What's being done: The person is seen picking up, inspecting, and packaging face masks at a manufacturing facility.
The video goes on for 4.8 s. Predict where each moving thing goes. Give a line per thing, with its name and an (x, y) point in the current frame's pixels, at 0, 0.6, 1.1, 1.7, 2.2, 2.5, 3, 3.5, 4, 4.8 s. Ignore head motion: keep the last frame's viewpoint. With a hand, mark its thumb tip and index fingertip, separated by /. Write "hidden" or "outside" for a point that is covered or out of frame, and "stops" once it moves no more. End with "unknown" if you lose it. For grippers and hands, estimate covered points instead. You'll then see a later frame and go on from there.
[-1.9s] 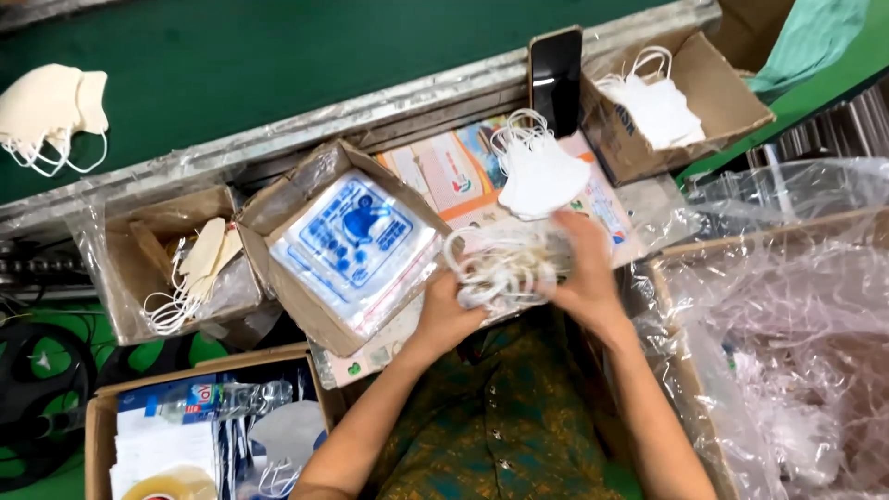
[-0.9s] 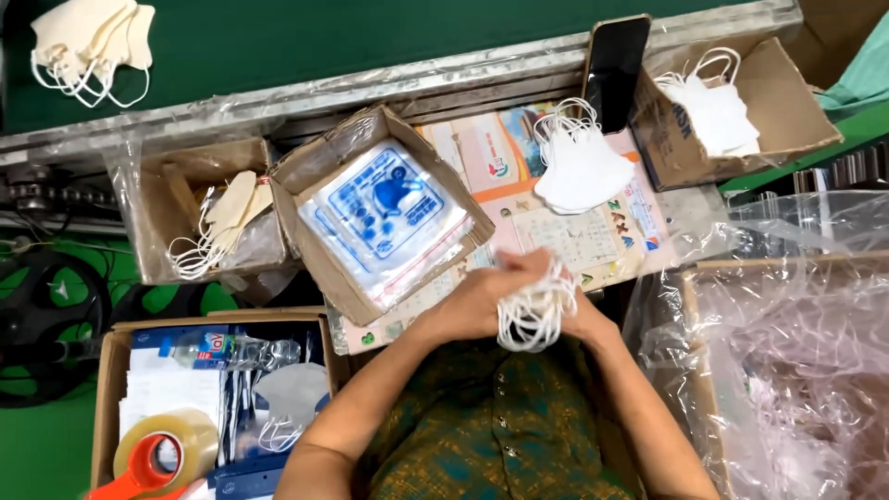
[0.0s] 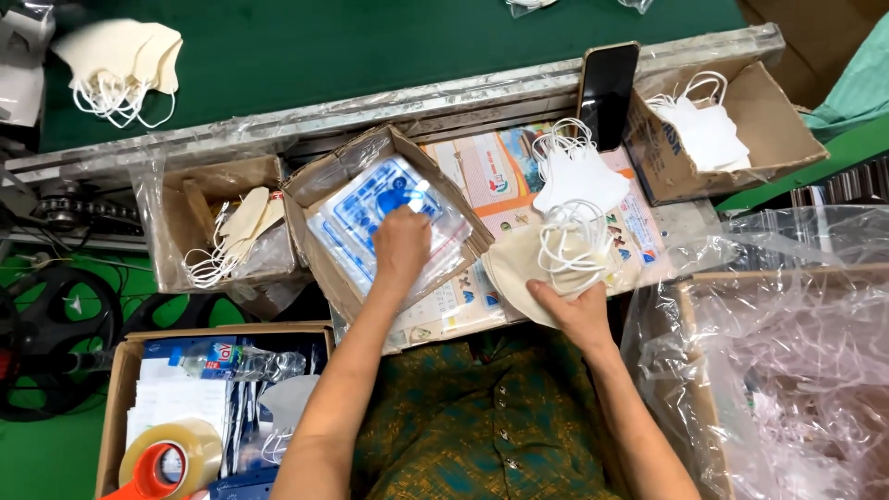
stack of cream face masks: (549, 264) (556, 248) (554, 262) (567, 273) (562, 311) (559, 339) (574, 344) (572, 328) (595, 323) (605, 378)
clear plastic bag: (386, 219) (475, 278) (536, 290) (561, 288) (560, 308) (557, 324) (576, 325) (573, 314) (594, 310) (604, 373)
left hand: (423, 223)/(424, 223) (473, 227)/(471, 218) (526, 244)/(537, 206) (548, 302)/(560, 262) (555, 308)/(565, 273) (560, 309)/(572, 276) (564, 307)/(574, 240) (562, 306)/(561, 230) (576, 306)/(573, 229) (541, 296)/(553, 305)
right hand: (534, 285)/(543, 262) (533, 263)/(547, 241) (575, 252)/(572, 227) (576, 296)/(571, 269) (581, 307)/(588, 287) (562, 321)/(566, 300) (590, 270)/(592, 254) outside (761, 360)/(770, 336) (695, 357)/(677, 360)

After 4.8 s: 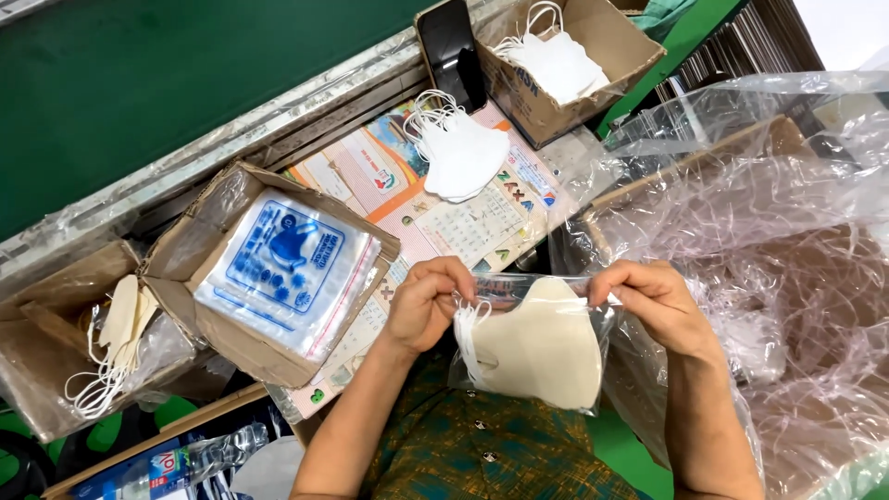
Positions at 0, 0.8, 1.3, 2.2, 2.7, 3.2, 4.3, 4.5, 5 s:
stack of cream face masks: (535, 344) outside outside stops
clear plastic bag: (532, 340) outside outside stops
stack of cream face masks: outside outside outside outside (61, 103) (365, 244) (405, 282) (432, 277) (446, 275)
left hand: (454, 285)/(468, 290) (344, 79)/(272, 49) (421, 202)/(389, 164) (176, 105)/(36, 24) (100, 134)/(78, 107) (369, 255)/(370, 227) (423, 297)/(407, 266) (458, 306)/(400, 246) (450, 302)/(362, 236)
right hand: (610, 292)/(596, 300) (606, 250)/(608, 238) (500, 291)/(492, 281) (439, 250)/(434, 267) (422, 242)/(420, 260) (422, 189)/(409, 158) (463, 260)/(515, 174) (457, 289)/(451, 252) (455, 288)/(453, 256)

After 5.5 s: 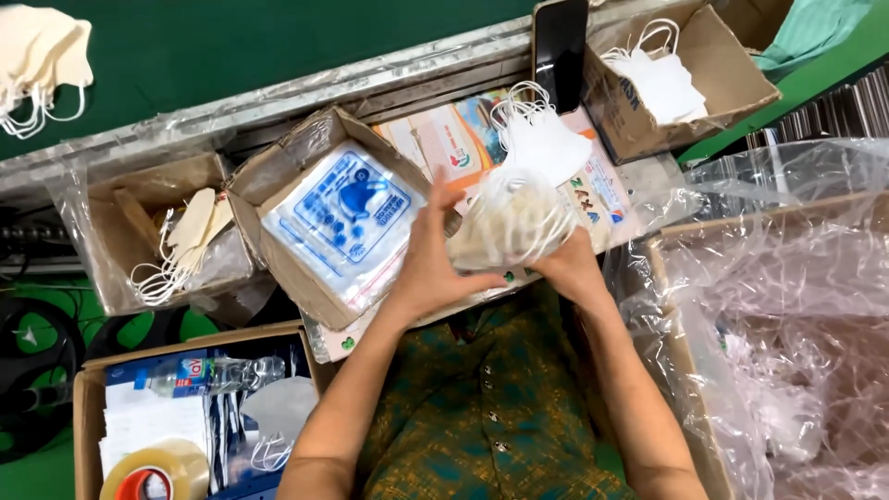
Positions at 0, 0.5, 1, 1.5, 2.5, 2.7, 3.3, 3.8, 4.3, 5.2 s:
stack of cream face masks: (511, 226) (498, 256) (502, 299) (522, 245) (508, 267) (530, 258) (511, 295) (503, 337) (538, 336) (586, 293)
clear plastic bag: hidden hidden hidden (336, 224) (492, 312) (527, 286) (510, 303) (507, 336) (548, 326) (606, 271)
left hand: (505, 276)/(436, 165) (503, 277)/(449, 198) (513, 306)/(528, 243) (389, 220)/(389, 221) (488, 256)/(486, 217) (504, 271)/(512, 224) (519, 289)/(524, 259) (514, 298)/(527, 273) (519, 298)/(522, 234) (539, 279)/(537, 219)
right hand: (511, 256)/(518, 220) (504, 273)/(508, 238) (494, 281)/(505, 212) (511, 262)/(522, 230) (517, 240)/(518, 207) (541, 260)/(544, 243) (526, 289)/(532, 278) (509, 310)/(514, 294) (538, 251)/(538, 234) (837, 295)/(852, 273)

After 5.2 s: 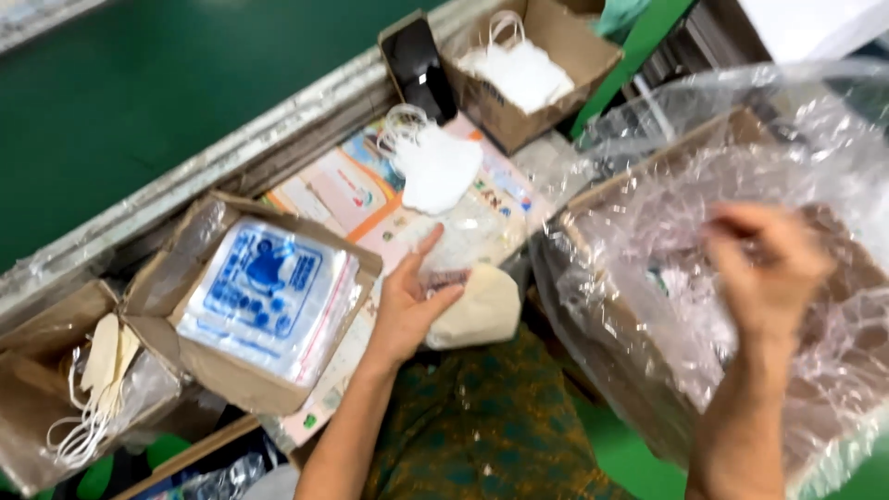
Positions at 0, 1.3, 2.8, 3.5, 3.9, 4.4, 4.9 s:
stack of cream face masks: (476, 308) (349, 259) (208, 60) stops
clear plastic bag: (472, 289) (323, 256) (201, 100) stops
stack of cream face masks: outside outside (300, 283) (352, 277) (382, 301) (382, 305) (392, 343)
left hand: (460, 293)/(443, 235) (278, 234)/(266, 213) (315, 249)/(352, 230) (419, 277)/(389, 244) (438, 312)/(389, 263) (436, 310)/(387, 263) (433, 337)/(441, 312)
right hand: (717, 230)/(721, 207) (444, 209)/(474, 200) (409, 215)/(395, 185) (445, 244)/(457, 208) (432, 305)/(430, 257) (433, 299)/(425, 252) (418, 313)/(406, 248)

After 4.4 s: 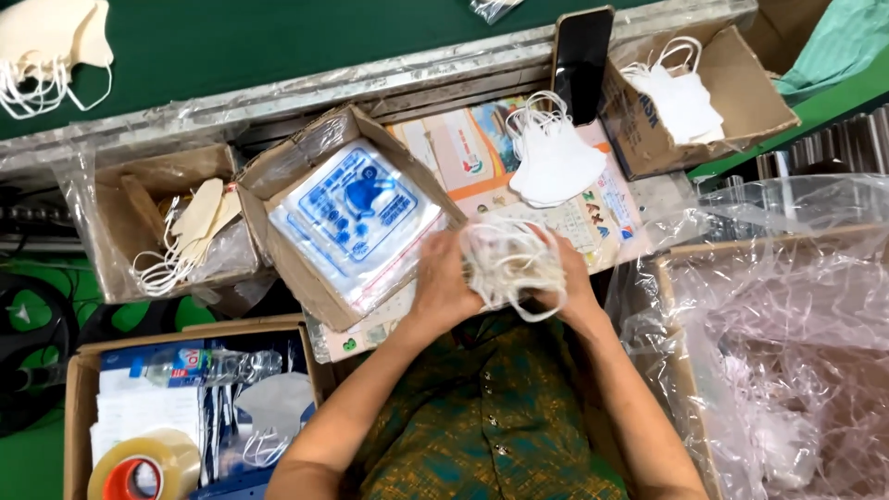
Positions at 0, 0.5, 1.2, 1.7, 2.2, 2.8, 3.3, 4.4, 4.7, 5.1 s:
stack of cream face masks: (511, 261) (510, 299) (516, 252) (498, 241) (554, 267) (535, 292) (552, 336) (586, 315) (558, 325) (559, 352)
clear plastic bag: hidden hidden (363, 219) (489, 255) (540, 264) (530, 282) (545, 312) (583, 299) (556, 313) (559, 349)
left hand: (514, 289)/(485, 227) (499, 314)/(517, 293) (384, 189)/(383, 186) (468, 245)/(454, 179) (506, 271)/(496, 181) (519, 287)/(529, 248) (535, 299)/(544, 228) (555, 300)/(562, 236) (506, 283)/(526, 250) (490, 282)/(500, 288)
right hand: (510, 278)/(519, 230) (492, 285)/(506, 219) (507, 272)/(516, 236) (512, 236)/(519, 222) (569, 278)/(571, 251) (543, 289)/(543, 266) (578, 255)/(580, 239) (629, 327)/(645, 261) (613, 299)/(595, 274) (640, 326)/(620, 329)

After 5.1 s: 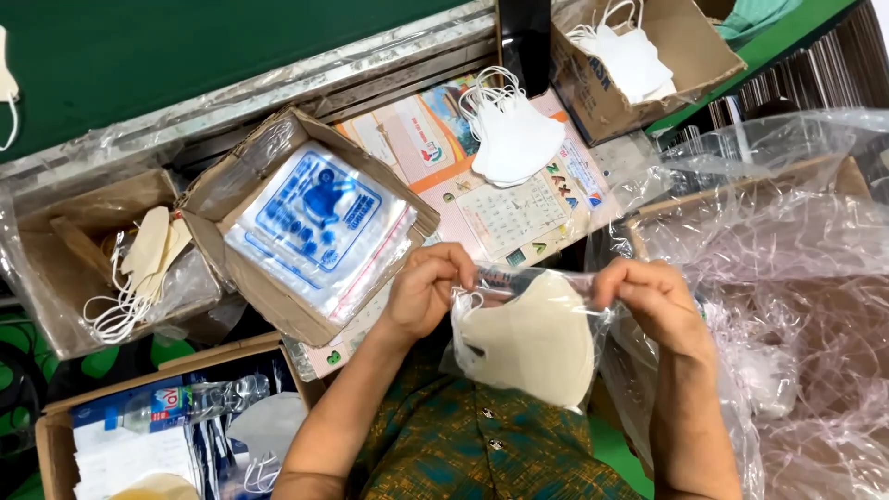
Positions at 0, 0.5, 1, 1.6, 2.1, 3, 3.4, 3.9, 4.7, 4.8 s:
stack of cream face masks: (528, 337) (460, 192) outside outside outside outside outside outside hidden hidden
clear plastic bag: (528, 335) (459, 184) outside outside outside outside outside outside hidden hidden
stack of cream face masks: (7, 76) (7, 76) (7, 76) (7, 76) (7, 76) (315, 102) (455, 214) (484, 195) (466, 261) (469, 264)
left hand: (456, 273)/(466, 278) (335, 186)/(321, 170) (279, 153)/(270, 131) (272, 89)/(239, 83) (241, 66)/(233, 79) (293, 125)/(295, 93) (402, 213)/(397, 171) (492, 266)/(480, 231) (466, 288)/(462, 261) (469, 290)/(461, 259)
right hand: (611, 294)/(592, 300) (517, 167)/(546, 174) (466, 164)/(457, 162) (471, 220)/(461, 224) (482, 213)/(475, 222) (487, 142)/(481, 113) (476, 203)/(474, 162) (518, 210)/(531, 179) (474, 284)/(473, 243) (470, 273)/(473, 222)

